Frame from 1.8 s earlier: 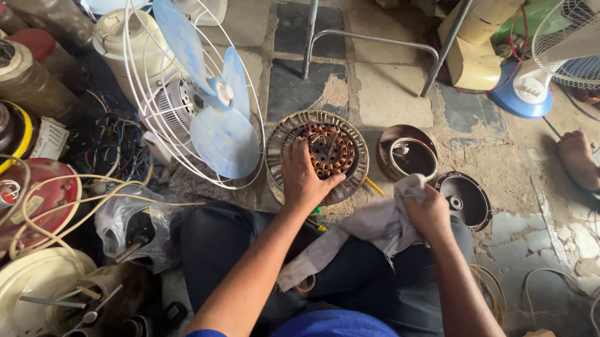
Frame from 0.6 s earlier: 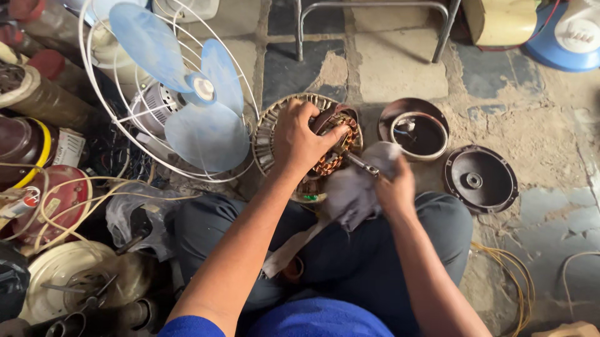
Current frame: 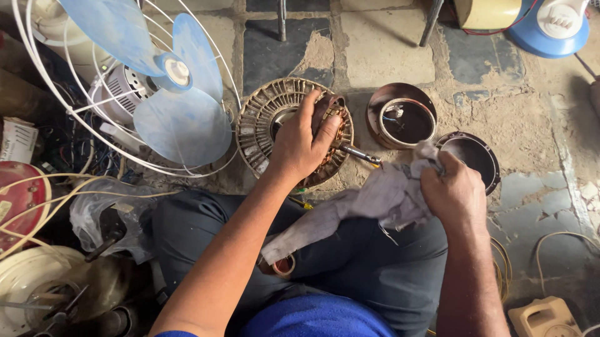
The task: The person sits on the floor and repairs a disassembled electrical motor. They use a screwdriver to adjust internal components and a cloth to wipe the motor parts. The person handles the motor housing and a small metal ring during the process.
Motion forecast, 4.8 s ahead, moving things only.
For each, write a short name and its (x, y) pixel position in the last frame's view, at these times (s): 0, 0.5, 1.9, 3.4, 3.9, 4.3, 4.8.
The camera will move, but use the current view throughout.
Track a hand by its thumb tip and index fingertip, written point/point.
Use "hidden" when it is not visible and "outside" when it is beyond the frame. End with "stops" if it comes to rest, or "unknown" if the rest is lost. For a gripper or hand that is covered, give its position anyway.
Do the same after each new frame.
copper-wound motor stator with shaft: (324, 131) (318, 136) (325, 139) (326, 133) (341, 137) (327, 128) (324, 124)
light grey cloth rag: (384, 197) (340, 196) (339, 219) (380, 247) (350, 272) stops
left hand: (334, 121)/(318, 94) (329, 124)/(325, 102) (342, 134)/(344, 115) (344, 120)/(344, 103) (356, 127)/(354, 104) (342, 114)/(340, 98) (341, 112)/(338, 95)
right hand: (432, 168)/(436, 157) (346, 160)/(361, 155) (337, 167)/(337, 163) (407, 224)/(404, 217) (360, 166)/(363, 144) (337, 159)/(344, 148) (333, 155)/(340, 146)

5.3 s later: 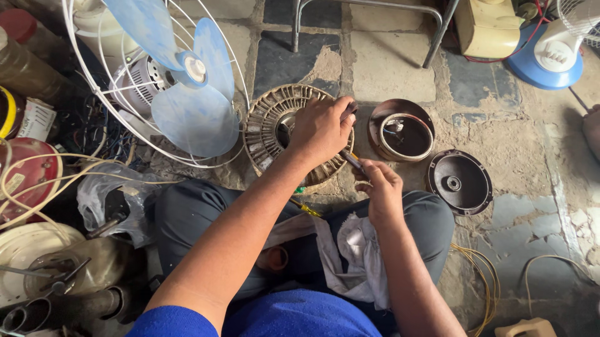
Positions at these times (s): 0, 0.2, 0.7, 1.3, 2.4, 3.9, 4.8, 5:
left hand: (352, 117)/(349, 103) (362, 124)/(358, 107) (359, 123)/(356, 106) (358, 126)/(359, 106) (357, 130)/(359, 106) (356, 125)/(355, 106) (359, 118)/(353, 101) (358, 120)/(354, 103)
right hand: (370, 163)/(361, 161) (366, 162)/(347, 172) (358, 166)/(348, 169) (348, 164)/(351, 154) (346, 167)/(349, 155) (347, 172)/(348, 162) (361, 166)/(361, 155) (372, 169)/(367, 164)

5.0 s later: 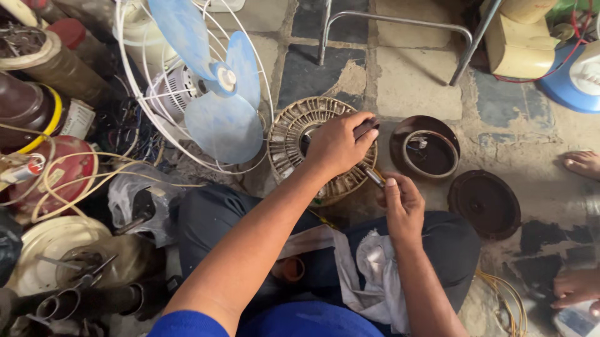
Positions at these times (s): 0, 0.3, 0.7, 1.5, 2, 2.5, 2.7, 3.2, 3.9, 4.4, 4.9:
light grey cloth rag: (372, 270) (372, 270) (372, 270) (372, 270) (372, 270) (372, 270) (372, 270) (372, 270) (372, 270) (417, 240) (375, 197)
left hand: (378, 132)/(374, 116) (378, 132)/(373, 116) (377, 132)/(372, 116) (373, 134)/(370, 120) (367, 125)/(365, 118) (362, 119)/(367, 117) (356, 116)/(365, 118) (354, 118)/(366, 115) (348, 120)/(365, 115) (357, 148)/(364, 118) (358, 149)/(365, 115)
right hand: (390, 181)/(384, 176) (390, 192)/(381, 200) (384, 192)/(390, 196) (379, 188)/(375, 196) (376, 186)/(383, 182) (408, 174)/(383, 184) (381, 188)/(392, 175) (379, 181)/(376, 174) (403, 200)/(408, 208) (493, 213)/(479, 222) (404, 136)/(410, 134)

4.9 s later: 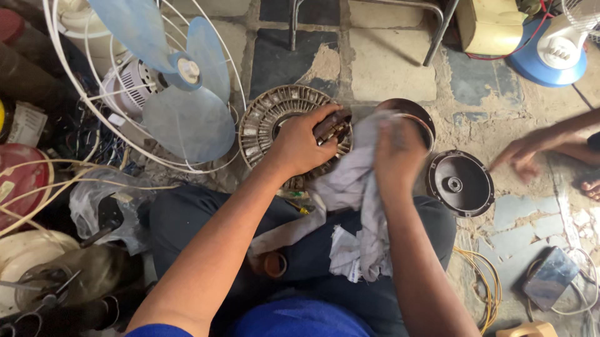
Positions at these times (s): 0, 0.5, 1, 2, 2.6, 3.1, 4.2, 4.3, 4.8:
light grey cloth rag: (354, 192) (339, 198) (336, 204) (335, 193) (329, 200) (338, 202) (339, 196) (337, 200) (331, 200)
right hand: (381, 126)/(388, 122) (349, 133)/(350, 129) (343, 142)/(343, 134) (368, 127)/(365, 132) (345, 142)/(346, 132) (325, 159)/(324, 146) (353, 136)/(356, 126) (342, 135)/(350, 125) (341, 129)/(342, 125)

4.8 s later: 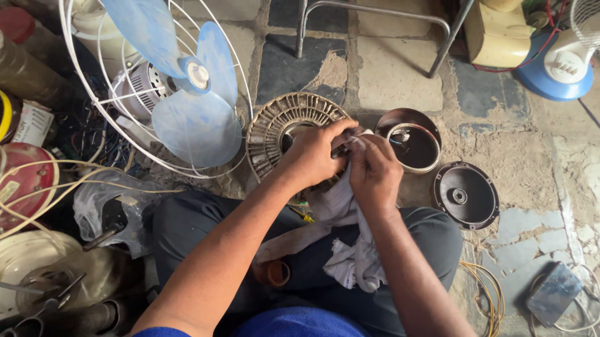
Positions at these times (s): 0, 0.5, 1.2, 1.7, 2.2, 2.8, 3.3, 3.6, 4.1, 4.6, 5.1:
light grey cloth rag: (341, 212) (345, 209) (344, 216) (356, 204) (337, 221) (341, 217) (346, 207) (360, 196) (352, 204) (342, 210) (338, 222)
left hand: (344, 158)/(354, 123) (349, 163)/(343, 117) (338, 165)/(340, 126) (341, 159)/(333, 128) stops
right hand: (355, 141)/(355, 137) (368, 141)/(368, 149) (355, 167)/(348, 150) (416, 153)/(402, 152) (354, 162)/(365, 152) (351, 149)/(351, 140) (370, 152)/(367, 148) (419, 165)/(404, 152) (385, 159)/(380, 143) (351, 155)/(361, 141) (336, 172)/(338, 145)

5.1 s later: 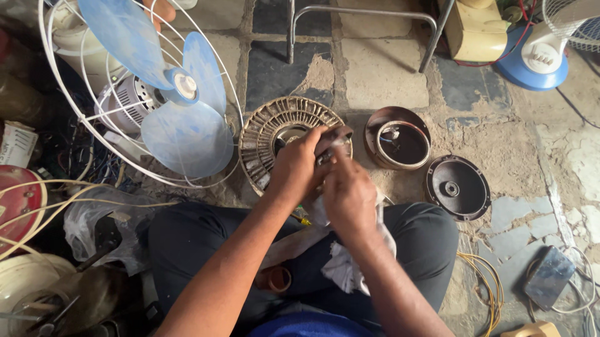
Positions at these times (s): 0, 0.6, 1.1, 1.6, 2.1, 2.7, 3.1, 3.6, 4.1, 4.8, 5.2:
light grey cloth rag: (336, 225) (340, 207) (333, 207) (339, 203) (334, 209) (334, 213) (341, 201) (330, 214) (337, 219) (337, 221) (335, 202)
left hand: (338, 160)/(325, 127) (332, 159)/(319, 129) (331, 160)/(320, 129) (329, 162)/(319, 129) (329, 167)/(323, 129) (329, 161)/(320, 131) (329, 161)/(321, 130) (332, 162)/(322, 130) (332, 167)/(328, 128) (332, 161)/(333, 131) (325, 156)/(317, 125)
right hand: (331, 174)/(331, 148) (365, 160)/(369, 154) (342, 148)/(347, 139) (350, 151)/(350, 139) (344, 161)/(334, 151) (345, 165)/(344, 158) (373, 147)/(375, 151) (333, 153)/(340, 137) (342, 171)/(330, 151) (353, 188)/(342, 172) (355, 146)/(352, 138)

